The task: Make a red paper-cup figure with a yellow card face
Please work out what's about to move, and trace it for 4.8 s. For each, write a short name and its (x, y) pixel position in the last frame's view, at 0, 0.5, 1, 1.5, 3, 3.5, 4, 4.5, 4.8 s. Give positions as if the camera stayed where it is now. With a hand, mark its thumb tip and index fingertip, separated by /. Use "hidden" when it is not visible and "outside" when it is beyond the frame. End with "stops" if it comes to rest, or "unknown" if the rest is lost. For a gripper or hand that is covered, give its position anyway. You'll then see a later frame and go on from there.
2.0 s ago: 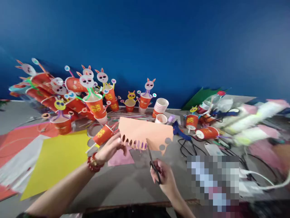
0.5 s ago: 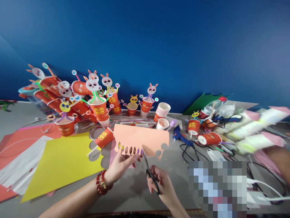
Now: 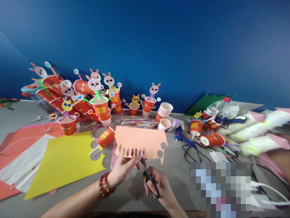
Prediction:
left hand: (142, 156)/(143, 159) (142, 156)/(142, 160) (142, 155)/(141, 161) (142, 155)/(142, 159) (128, 144)/(129, 146) (128, 145)/(131, 148) (128, 145)/(132, 146) (128, 145)/(131, 147) (129, 146)/(130, 155)

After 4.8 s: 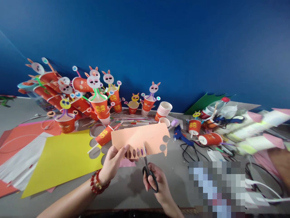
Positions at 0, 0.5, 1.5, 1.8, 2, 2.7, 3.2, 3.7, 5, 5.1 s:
left hand: (128, 145)/(129, 154) (128, 145)/(130, 153) (129, 148)/(131, 158) (130, 149)/(131, 160) (130, 149)/(131, 161) (132, 151)/(131, 164) (132, 152)/(131, 164) (132, 151)/(133, 163) (131, 148)/(133, 157) (131, 149)/(134, 157)

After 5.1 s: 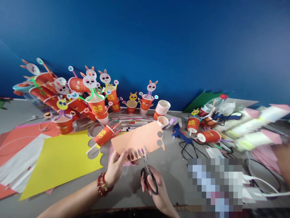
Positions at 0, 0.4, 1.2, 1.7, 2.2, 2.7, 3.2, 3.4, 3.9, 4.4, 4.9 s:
black-handled scissors: (147, 169) (145, 165) (146, 164) (145, 164) (145, 163) (145, 163) (145, 163) (145, 164) (145, 164) (145, 165) (145, 167)
left hand: (129, 149)/(133, 156) (129, 148)/(133, 157) (130, 148)/(133, 155) (131, 147)/(133, 156) (130, 148)/(134, 154) (130, 148)/(133, 154) (130, 147)/(133, 151) (130, 148)/(133, 150) (130, 147)/(133, 152) (129, 147)/(132, 153) (128, 148)/(130, 158)
right hand: (147, 175)/(143, 179) (146, 170)/(142, 176) (145, 169)/(141, 174) (145, 168)/(141, 174) (145, 168)/(141, 173) (145, 169)/(140, 174) (145, 169)/(141, 176) (144, 169)/(141, 176) (143, 170)/(142, 178) (144, 171)/(143, 180) (143, 172)/(144, 180)

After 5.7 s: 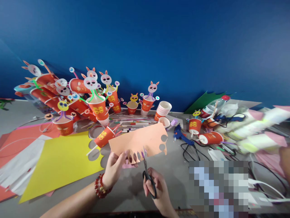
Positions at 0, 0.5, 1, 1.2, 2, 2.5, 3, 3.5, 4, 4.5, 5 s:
peach card sheet with cut-out holes: (139, 142) (139, 142) (141, 145) (141, 145) (143, 148) (144, 150) (145, 152) (146, 151) (145, 148) stops
black-handled scissors: (146, 171) (147, 172) (148, 173) (148, 173) (149, 175) (150, 176) (151, 177) (152, 176) (150, 182) (149, 180) (148, 179)
left hand: (127, 150)/(128, 161) (127, 150)/(127, 160) (130, 150)/(128, 163) (129, 150)/(129, 164) (130, 150)/(125, 165) (130, 150)/(125, 163) (131, 150)/(128, 164) (131, 150)/(128, 162) (130, 149)/(129, 161) (133, 151)/(132, 163) (133, 151)/(132, 163)
right hand: (145, 179)/(147, 185) (146, 180)/(148, 186) (148, 181)/(148, 185) (148, 181)/(148, 185) (151, 183)/(152, 187) (150, 183)/(156, 188) (150, 184)/(155, 186) (151, 182)/(156, 186) (155, 195)/(152, 193) (152, 191)/(151, 189) (152, 190)/(152, 189)

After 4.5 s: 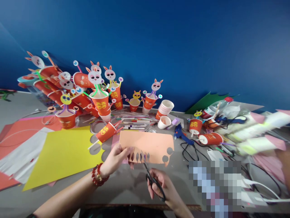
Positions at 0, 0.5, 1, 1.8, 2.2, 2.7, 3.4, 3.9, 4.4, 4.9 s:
right hand: (152, 185)/(151, 184) (153, 184)/(151, 184) (152, 184)/(153, 182) (152, 184)/(153, 181) (150, 183)/(154, 182) (152, 184)/(152, 183) (153, 182)/(151, 183) (152, 180)/(150, 183) stops

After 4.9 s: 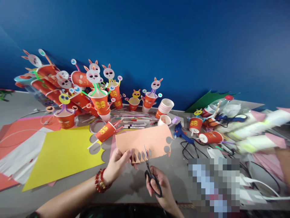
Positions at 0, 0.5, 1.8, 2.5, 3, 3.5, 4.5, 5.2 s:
peach card sheet with cut-out holes: (144, 144) (143, 144) (143, 145) (143, 144) (143, 144) (143, 145) (142, 144) (137, 133)
black-handled scissors: (149, 171) (149, 170) (149, 169) (149, 168) (150, 167) (150, 167) (149, 165) (168, 165)
left hand: (133, 148)/(133, 163) (134, 150)/(133, 164) (135, 152)/(138, 169) (136, 153)/(140, 168) (139, 154)/(142, 172) (139, 155)/(141, 169) (138, 156)/(140, 166) (129, 140)/(127, 149)
right hand: (151, 180)/(149, 183) (152, 178)/(148, 181) (152, 178)/(145, 179) (151, 177)/(146, 179) (152, 177)/(144, 175) (150, 176)/(143, 175) (147, 171)/(144, 175) (166, 168)/(162, 172)

